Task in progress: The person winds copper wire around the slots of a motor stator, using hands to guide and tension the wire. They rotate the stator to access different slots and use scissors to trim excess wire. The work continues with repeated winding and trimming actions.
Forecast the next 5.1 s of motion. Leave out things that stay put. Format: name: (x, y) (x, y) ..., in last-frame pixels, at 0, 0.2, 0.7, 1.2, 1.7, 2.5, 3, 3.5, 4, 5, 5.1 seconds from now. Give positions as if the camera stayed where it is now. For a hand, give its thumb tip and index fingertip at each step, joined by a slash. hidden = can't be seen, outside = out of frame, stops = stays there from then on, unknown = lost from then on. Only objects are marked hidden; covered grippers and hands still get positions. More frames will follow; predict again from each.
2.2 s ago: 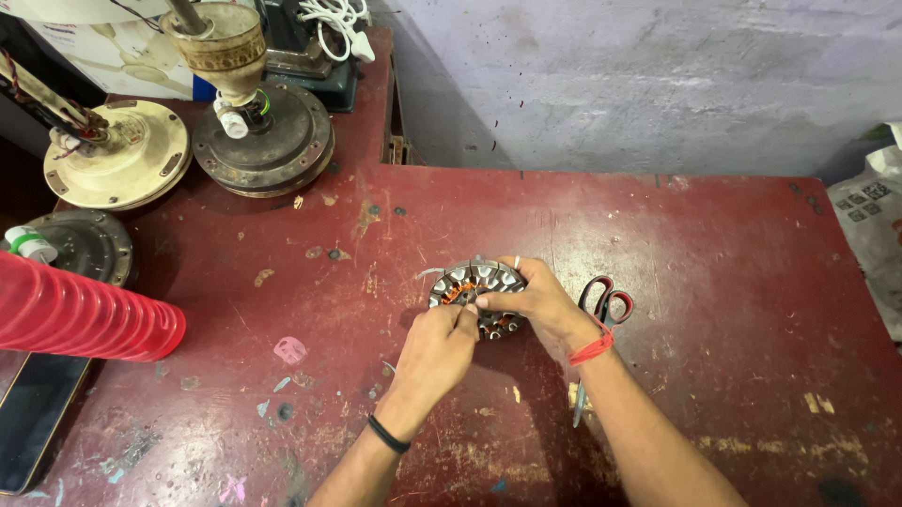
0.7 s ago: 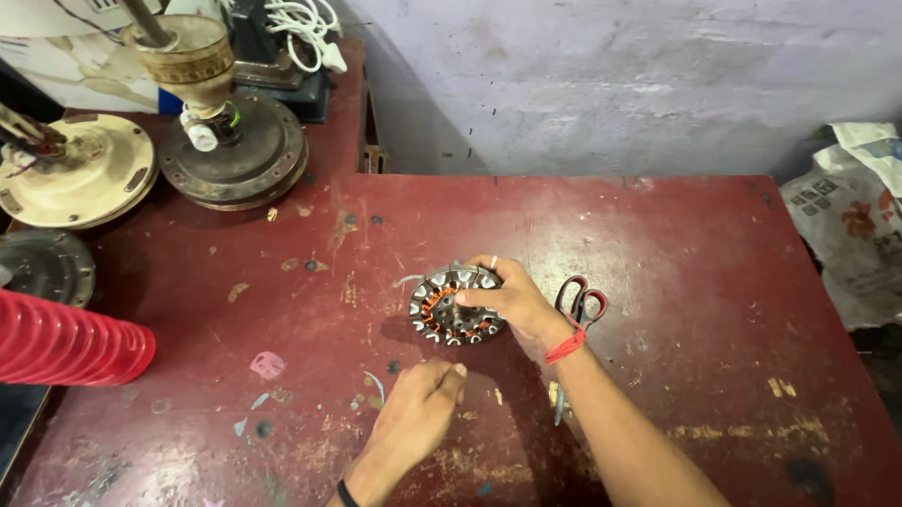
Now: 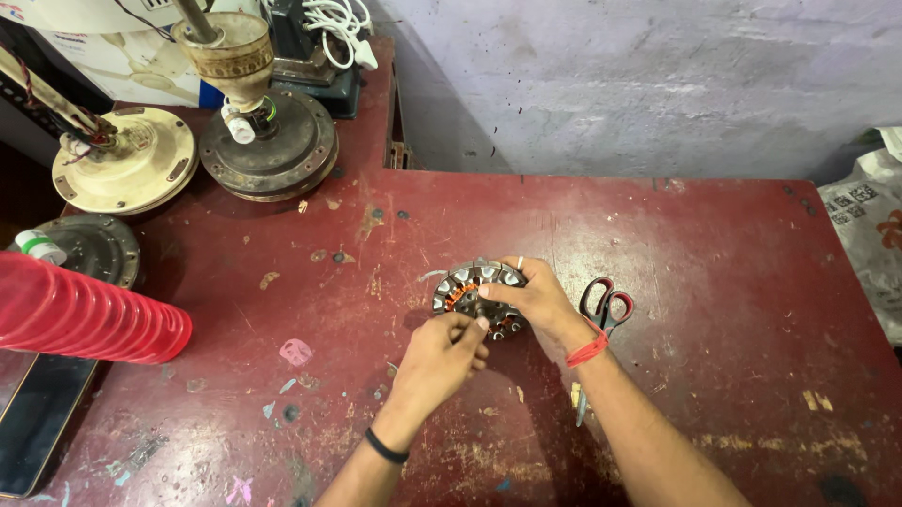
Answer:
thin copper wire strand: hidden hidden hidden hidden (472, 350) (463, 394) (469, 369) (470, 363) hidden hidden hidden
left hand: (482, 321)/(481, 340) (487, 310)/(491, 323) (474, 303)/(478, 305) (472, 321)/(482, 320) (462, 369)/(475, 370) (438, 491)/(448, 494) (435, 462)/(424, 449) (481, 363)/(491, 363) (454, 276)/(451, 280) (472, 279)/(470, 260) (470, 281)/(464, 261)
right hand: (484, 291)/(481, 277) (484, 291)/(484, 286) (488, 297)/(487, 281) (489, 290)/(488, 282) (487, 288)/(487, 278) (486, 290)/(489, 287) (486, 291)/(489, 279) (484, 314)/(477, 294) (490, 304)/(489, 286) (493, 295)/(492, 253) (496, 295)/(491, 256)

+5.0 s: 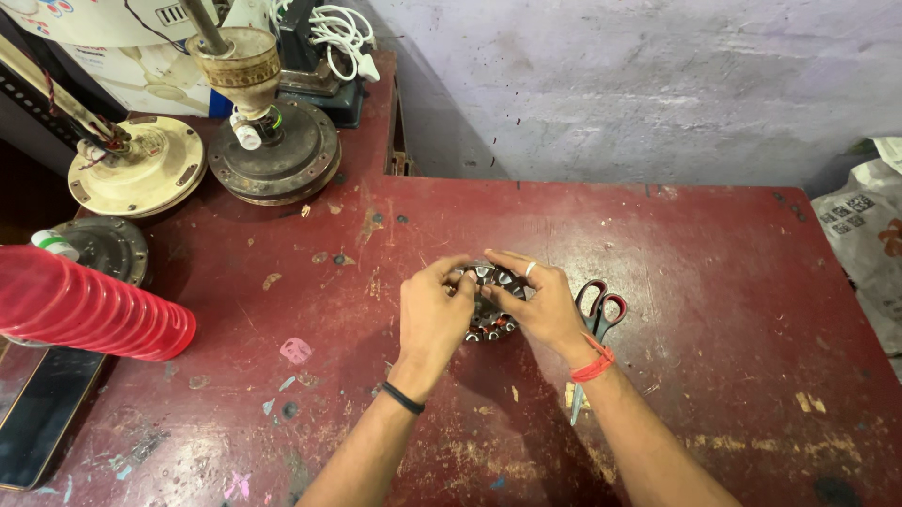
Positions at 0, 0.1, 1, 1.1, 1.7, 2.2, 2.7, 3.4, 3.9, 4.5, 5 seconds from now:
thin copper wire strand: hidden hidden hidden hidden hidden (473, 323) (473, 319) (477, 325) (476, 330) (476, 337) (465, 377)
left hand: (467, 275)/(465, 258) (465, 277)/(459, 259) (467, 294)/(459, 293) (465, 302)/(458, 298) (467, 327)/(470, 316) (466, 337)/(471, 329) (467, 343)/(473, 337) (472, 348)/(478, 351) (475, 307)/(475, 314) (460, 355)/(472, 354) (445, 419)/(459, 424)
right hand: (487, 292)/(486, 252) (490, 292)/(485, 255) (480, 296)/(478, 279) (480, 297)/(479, 281) (482, 294)/(480, 280) stops

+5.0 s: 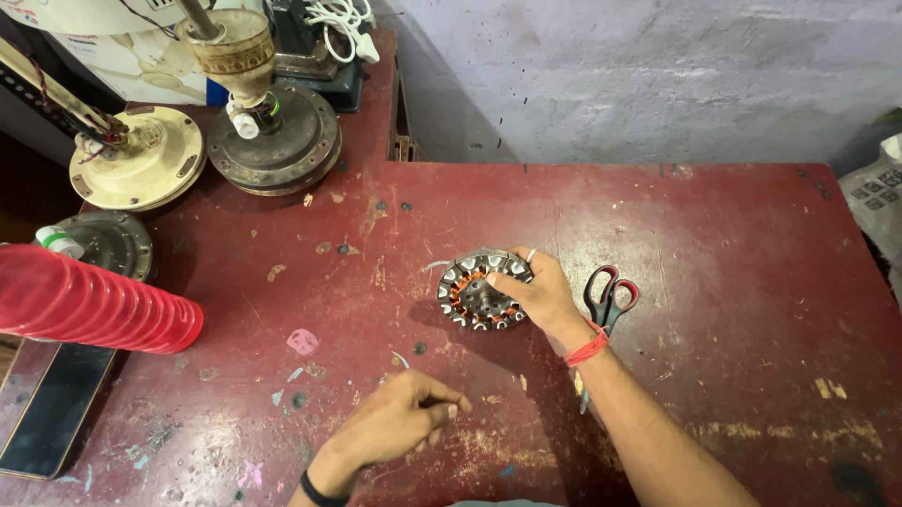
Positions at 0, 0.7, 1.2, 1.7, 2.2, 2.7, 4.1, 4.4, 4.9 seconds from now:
thin copper wire strand: (472, 366) (459, 375) hidden hidden hidden hidden (483, 310) (482, 313) (465, 354)
left hand: (453, 408)/(467, 413) (485, 320)/(475, 313) (481, 325)/(495, 324) (474, 251)/(465, 252) (471, 262)/(459, 260) (471, 270)/(468, 274) (473, 326)/(480, 319) (468, 333)/(479, 328) (448, 388)/(459, 381)
right hand: (493, 277)/(493, 265) (497, 287)/(494, 245) (490, 299)/(482, 281) (495, 287)/(504, 261) (495, 280)/(495, 247) (492, 275)/(487, 250) (492, 275)/(493, 266) stops

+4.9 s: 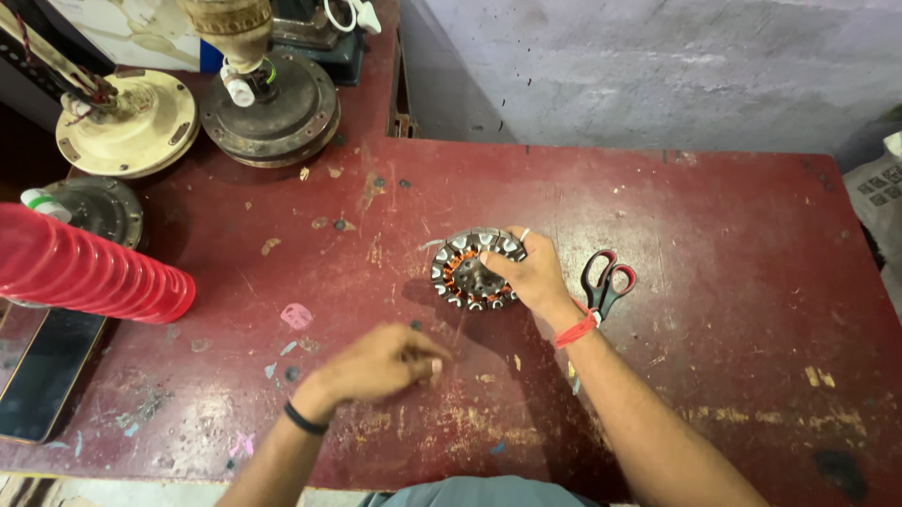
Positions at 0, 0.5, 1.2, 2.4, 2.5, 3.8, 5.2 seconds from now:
left hand: (440, 365)/(451, 359) (476, 263)/(465, 271) (462, 298)/(471, 293) (454, 335)/(445, 313) (463, 334)/(463, 314) (472, 235)/(469, 239) (473, 277)/(474, 275)
right hand: (486, 257)/(487, 250) (486, 257)/(488, 252) (488, 255)/(491, 247) (489, 262)/(492, 222) (488, 266)/(482, 226) (489, 259)/(488, 223) (485, 264)/(483, 252)

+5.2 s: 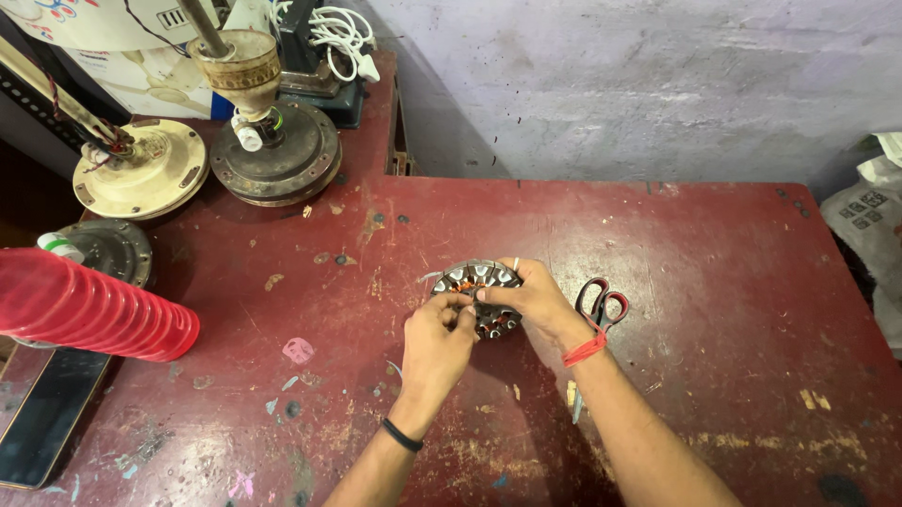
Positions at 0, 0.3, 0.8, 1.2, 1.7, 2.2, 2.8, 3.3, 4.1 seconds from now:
thin copper wire strand: hidden hidden hidden (472, 332) (465, 366) (464, 373) (458, 397) (459, 383) (459, 360)
left hand: (469, 308)/(470, 306) (467, 319)/(473, 311) (466, 336)/(473, 330) (461, 350)/(470, 343) (451, 406)/(461, 406) (452, 443)/(458, 449) (471, 303)/(467, 314) (463, 326)/(465, 323) (451, 391)/(442, 384)

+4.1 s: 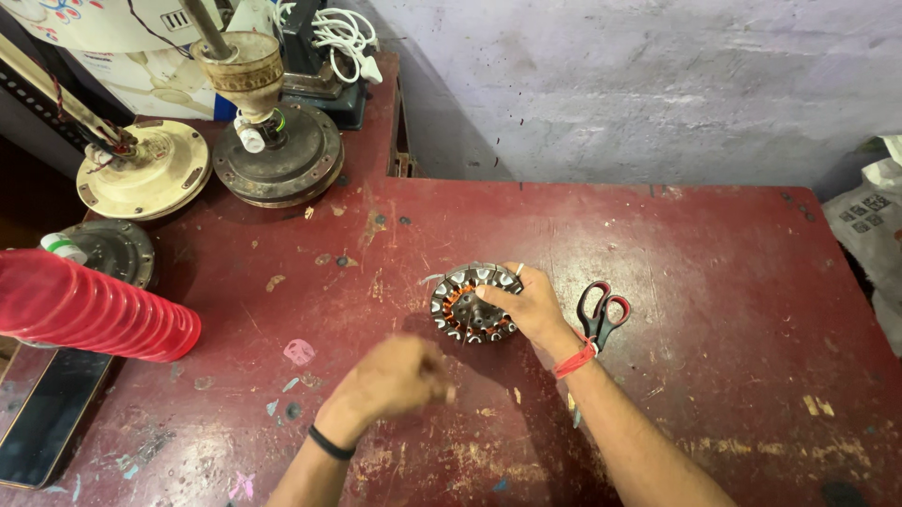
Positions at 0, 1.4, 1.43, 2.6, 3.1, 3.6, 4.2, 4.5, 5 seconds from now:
red and black scissors: (593, 335) (622, 309) (630, 309) (576, 308) (541, 355) (518, 361) (499, 358) stops
left hand: (451, 393)/(443, 387) (476, 290)/(487, 259) (477, 290)/(487, 259) (481, 293)/(493, 263) (475, 289)/(486, 260) stops
right hand: (482, 290)/(482, 285) (589, 335)/(585, 333) (585, 331)/(582, 330) (523, 302)/(531, 298) (501, 317)/(512, 313) (486, 309)/(497, 313) (474, 317)/(487, 312) (479, 327)/(489, 321) (479, 325)/(490, 319)

